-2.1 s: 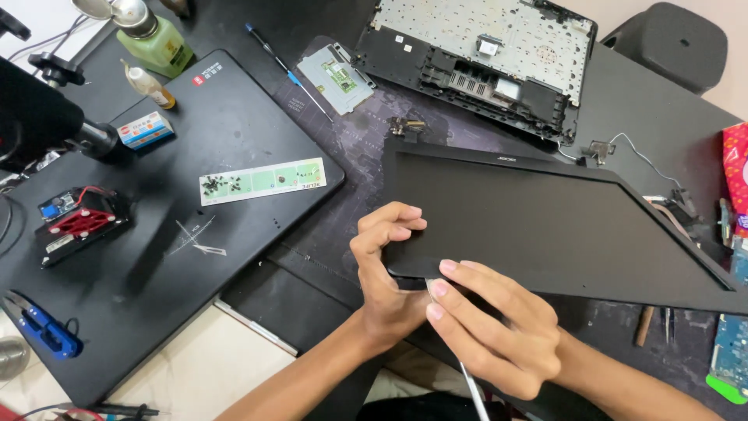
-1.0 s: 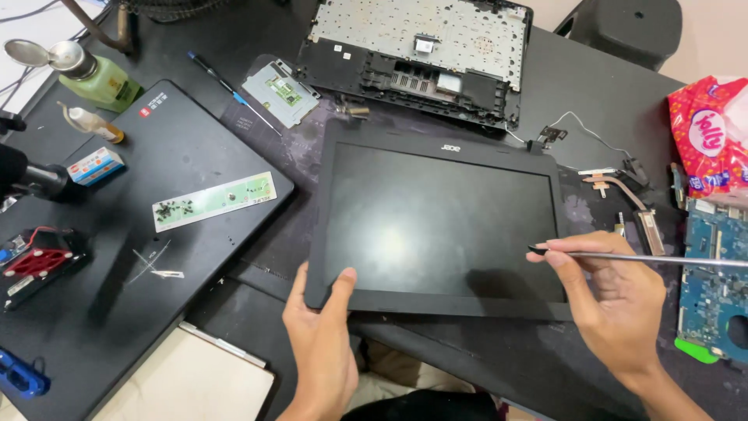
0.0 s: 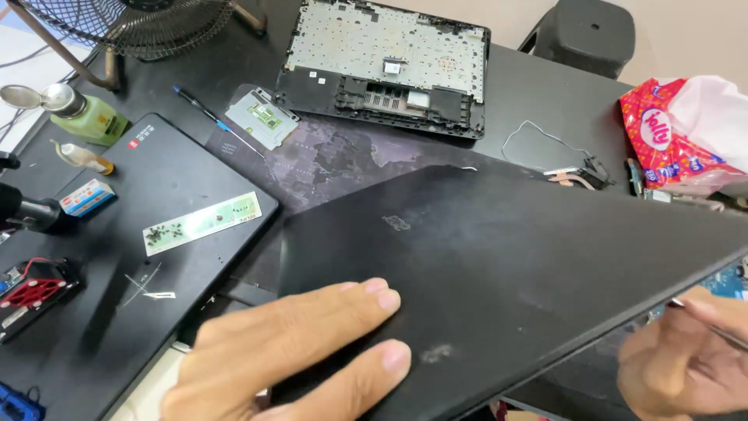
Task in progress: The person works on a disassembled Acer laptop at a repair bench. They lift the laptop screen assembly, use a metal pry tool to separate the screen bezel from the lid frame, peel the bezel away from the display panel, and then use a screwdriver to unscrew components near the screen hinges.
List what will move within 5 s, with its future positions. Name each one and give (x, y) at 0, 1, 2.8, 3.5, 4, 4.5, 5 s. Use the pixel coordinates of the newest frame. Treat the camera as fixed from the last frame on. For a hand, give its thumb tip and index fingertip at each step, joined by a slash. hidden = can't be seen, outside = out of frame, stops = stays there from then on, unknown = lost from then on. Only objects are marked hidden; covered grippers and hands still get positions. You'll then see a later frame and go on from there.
laptop screen assembly (lid with display panel): (479, 281) (440, 324) (424, 312) (421, 301) (368, 160) (313, 217) (397, 252)
black Acer screen bezel: hidden hidden hidden hidden (470, 130) (366, 145) (431, 182)
metal pry tool: (719, 331) outside outside (658, 339) (655, 284) (539, 369) (544, 400)
left hand: (385, 376)/(391, 337) outside unknown
right hand: (664, 309)/(649, 308) outside outside outside (572, 283)/(556, 280) (493, 348)/(521, 335) (507, 385)/(536, 393)

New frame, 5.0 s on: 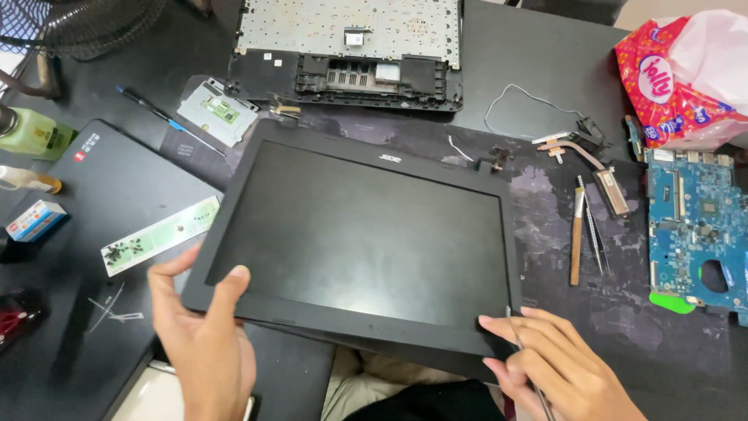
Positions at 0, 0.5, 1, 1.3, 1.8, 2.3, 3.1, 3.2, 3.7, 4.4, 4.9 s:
laptop screen assembly (lid with display panel): (368, 236) (403, 252) (402, 244) (396, 247) (404, 248) (402, 244) (403, 258) stops
black Acer screen bezel: (390, 159) (410, 170) (419, 164) (418, 165) (414, 168) (414, 166) (410, 170) stops
metal pry tool: (532, 374) (552, 376) (546, 385) (549, 392) (589, 326) (557, 251) (562, 254) stops
left hand: (241, 273)/(198, 251) (285, 300)/(255, 286) (441, 232)/(421, 210) (524, 204)/(517, 170) (518, 188)/(509, 168) (517, 186)/(503, 170) (409, 185)/(395, 151) (408, 187)/(393, 156) (391, 189)/(383, 150) (340, 184)/(334, 168) (330, 181)/(334, 168)
right hand: (489, 366)/(518, 373) (510, 360)/(544, 358) (514, 356)/(541, 351) (522, 352)/(545, 345) (555, 289)/(568, 266) (539, 216)/(554, 185) (516, 232)/(533, 183) (517, 234)/(531, 188) (522, 233)/(533, 188) stops

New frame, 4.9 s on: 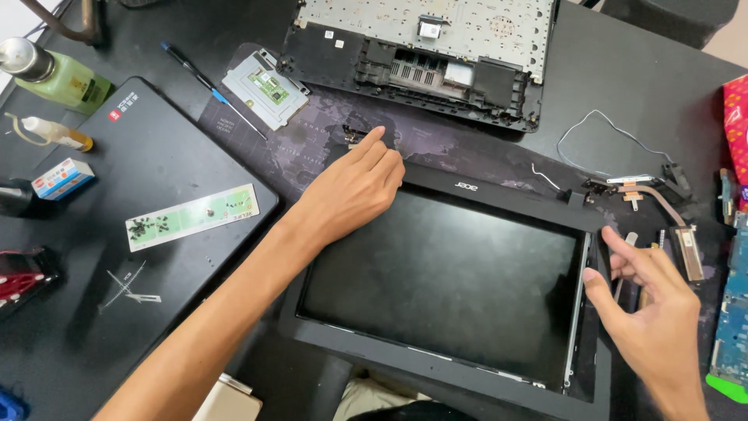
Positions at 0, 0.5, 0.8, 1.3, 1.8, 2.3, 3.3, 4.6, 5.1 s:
black Acer screen bezel: (466, 186) (464, 189) (465, 192) (496, 192) (440, 223) (401, 286) (465, 87) (414, 90) (413, 83)
left hand: (381, 181)/(387, 166) (349, 183)/(341, 113) (341, 181)/(338, 129) (300, 195)/(289, 131) (336, 61)/outside (424, 178)/(423, 124) (290, 184)/(398, 189) (307, 57)/(288, 23) (367, 114)/(343, 79)
right hand: (589, 276)/(608, 230) (593, 285)/(610, 236) (598, 286)/(613, 235) (701, 307)/(727, 268) outside/(538, 415) (583, 361)/(612, 313) (652, 186)/(667, 157) (544, 103)/(572, 55) (587, 127)/(608, 83)

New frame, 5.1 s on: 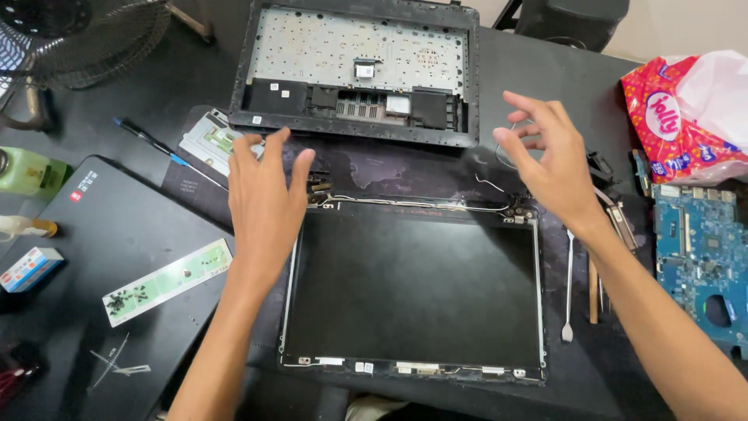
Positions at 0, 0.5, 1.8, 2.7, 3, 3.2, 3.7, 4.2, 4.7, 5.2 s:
laptop screen assembly (lid with display panel): (415, 287) (413, 277) (397, 279) (386, 277) (386, 277) (386, 277) (389, 275) (397, 265) (419, 261) (431, 260)
blue and black screwdriver: (173, 157) (173, 157) (173, 157) (173, 157) (173, 157) (146, 132) (362, 113) (662, 264) (643, 315) (628, 319)
left hand: (306, 155)/(278, 127) (448, 264)/(451, 215) (438, 266)/(437, 223) (268, 259)/(264, 251) (271, 253)/(264, 247) (290, 260)/(282, 240) (324, 268)/(311, 232) (492, 350)/(495, 292) (500, 326)/(509, 277) (502, 327)/(511, 283)
right hand: (498, 137)/(506, 98) (631, 204)/(628, 190) (501, 268)/(511, 243) (259, 167)/(256, 159) (143, 131)/(136, 115) (134, 137)/(124, 114) (340, 70)/(342, 72) (676, 266)/(693, 239) (659, 320)/(643, 318) (633, 316)/(654, 309)

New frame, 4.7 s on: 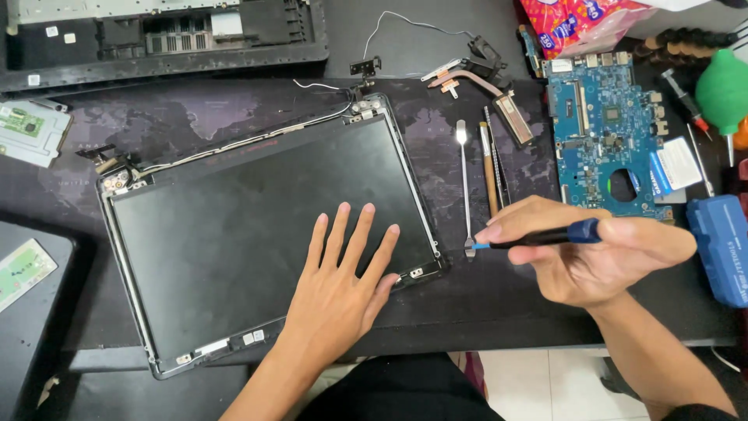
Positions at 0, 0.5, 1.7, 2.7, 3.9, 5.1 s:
blue and black screwdriver: (526, 240) (512, 246) (503, 259) (500, 249) (475, 232) (496, 241)
left hand: (396, 278)/(395, 226) (397, 280)/(398, 232) (506, 294)/(496, 227) (478, 279)/(484, 252) (430, 266)/(433, 253) (431, 262)/(434, 254)
right hand: (528, 247)/(513, 247) (504, 247)/(523, 236) (524, 296)/(493, 275) (532, 275)/(494, 267) (501, 251)/(465, 237) (518, 266)/(497, 239)

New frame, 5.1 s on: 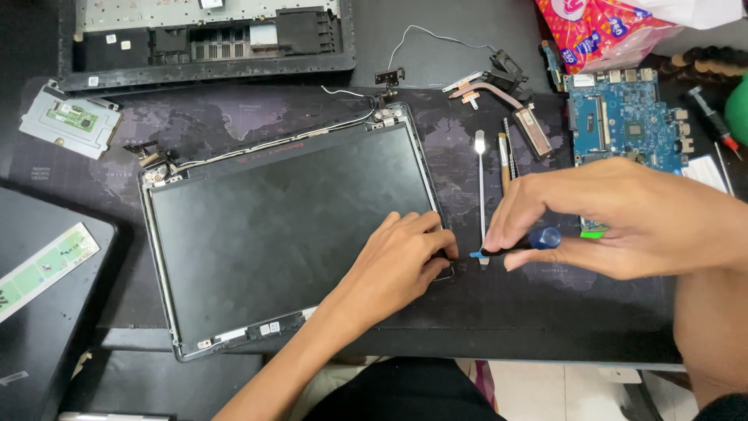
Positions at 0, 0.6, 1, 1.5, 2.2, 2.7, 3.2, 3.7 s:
blue and black screwdriver: (508, 246) (509, 270) (500, 280) (504, 281) (505, 267) (503, 225) (514, 204) (548, 189)
left hand: (445, 266)/(448, 258) (442, 266)/(446, 260) (439, 269)/(445, 261) (439, 269)/(444, 261) (442, 271)/(446, 264) (413, 271)/(409, 262) (442, 266)/(442, 257) (439, 275)/(449, 265)
right hand: (527, 269)/(508, 242) (540, 283)/(521, 278) (537, 292)/(505, 298) (539, 310)/(515, 305) (544, 289)/(530, 292) (547, 221)/(544, 207) (538, 192)/(532, 174) (566, 188)/(564, 162)

